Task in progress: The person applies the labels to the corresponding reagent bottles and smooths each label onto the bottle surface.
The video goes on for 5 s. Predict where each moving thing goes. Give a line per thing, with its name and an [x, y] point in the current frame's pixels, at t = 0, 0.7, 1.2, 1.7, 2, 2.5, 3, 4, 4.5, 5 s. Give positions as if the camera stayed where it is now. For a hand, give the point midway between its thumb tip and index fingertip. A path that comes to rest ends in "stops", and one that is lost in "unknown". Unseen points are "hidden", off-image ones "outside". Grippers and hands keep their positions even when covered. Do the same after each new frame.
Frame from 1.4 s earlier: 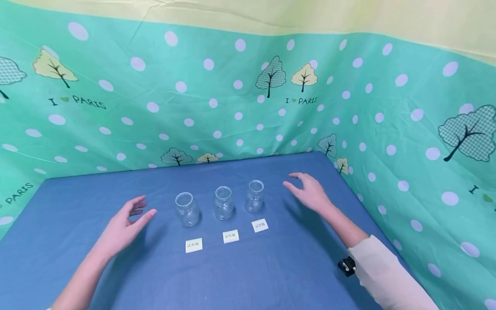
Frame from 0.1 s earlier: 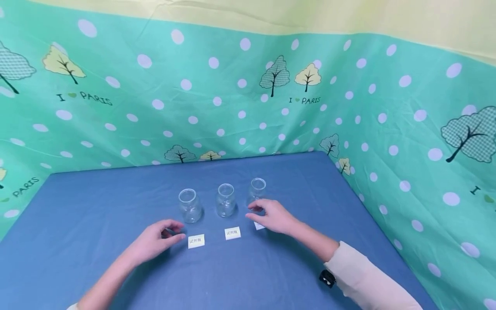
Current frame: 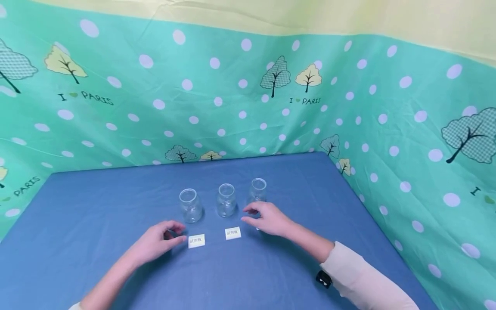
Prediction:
white label with handwriting: [197, 240] [197, 240] [196, 240] [196, 240] [197, 239] [197, 237] [200, 234] stops
left hand: [181, 235] [187, 243] [188, 244] [187, 245] [187, 246] [183, 244] [186, 245] [189, 241] stops
right hand: [239, 217] [207, 235] [199, 239] [197, 242] [197, 241] [198, 239] [201, 236] [203, 234] [199, 231] [193, 235]

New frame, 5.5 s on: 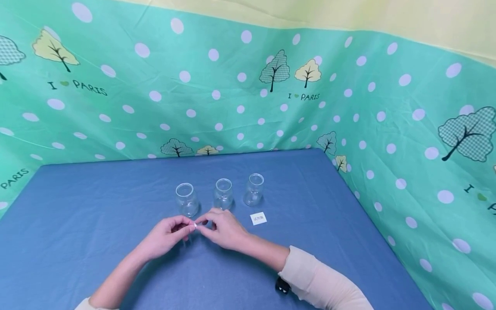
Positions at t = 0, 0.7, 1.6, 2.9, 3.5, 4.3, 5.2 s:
white label with handwriting: [195, 225] [194, 222] [199, 221] [205, 214] [212, 213] stops
pale label backing paper: hidden hidden hidden [197, 221] [198, 226] [194, 233] [192, 236]
left hand: [190, 230] [190, 227] [191, 228] [187, 232] [186, 235] [183, 241] [179, 245]
right hand: [191, 227] [191, 224] [198, 222] [207, 214] [214, 212] stops

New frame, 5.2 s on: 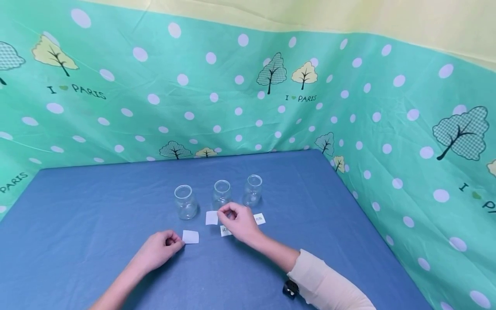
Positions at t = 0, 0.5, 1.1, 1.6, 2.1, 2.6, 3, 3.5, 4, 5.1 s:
white label with handwriting: [212, 218] [212, 219] [212, 219] [209, 219] [205, 221] [203, 220] [202, 220] [204, 218] [204, 219] [197, 219]
left hand: [178, 247] [177, 246] [182, 236] [194, 231] [197, 227] [196, 223] [195, 224] [195, 225] [193, 226] [186, 224]
right hand: [214, 215] [214, 216] [214, 217] [211, 217] [207, 221] [204, 225] [201, 228] [200, 230] [205, 223] [200, 220]

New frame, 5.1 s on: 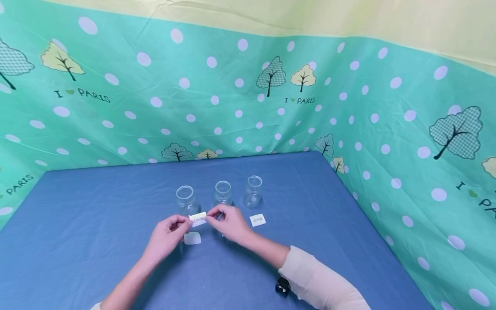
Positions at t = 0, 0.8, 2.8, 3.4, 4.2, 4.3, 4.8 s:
white label with handwriting: [198, 219] [192, 217] [188, 214] stops
left hand: [187, 223] [181, 222] [176, 219] unknown

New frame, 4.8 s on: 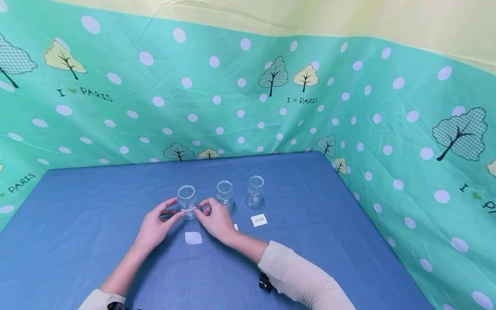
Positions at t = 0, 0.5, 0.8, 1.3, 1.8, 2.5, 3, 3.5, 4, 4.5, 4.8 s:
left hand: [176, 207] [176, 206] [174, 206] [174, 206] [173, 206] [175, 217] [192, 224] [214, 232] [220, 233] stops
right hand: [193, 210] [191, 205] [192, 205] [193, 206] [193, 208] [207, 220] [221, 223] [230, 227] stops

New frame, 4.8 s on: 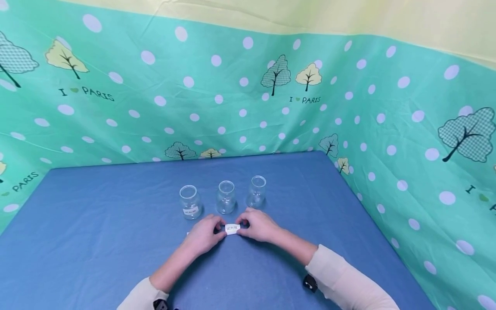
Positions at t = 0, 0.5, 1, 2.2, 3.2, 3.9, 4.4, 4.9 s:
white label with handwriting: [233, 228] [235, 221] [234, 222] [231, 221] [233, 220] [241, 208] [248, 207] [247, 209]
pale label backing paper: hidden hidden hidden hidden hidden [234, 217] [234, 224] [231, 228]
right hand: [233, 231] [236, 224] [234, 225] [226, 224] [231, 220] [243, 207] [250, 204] [248, 207]

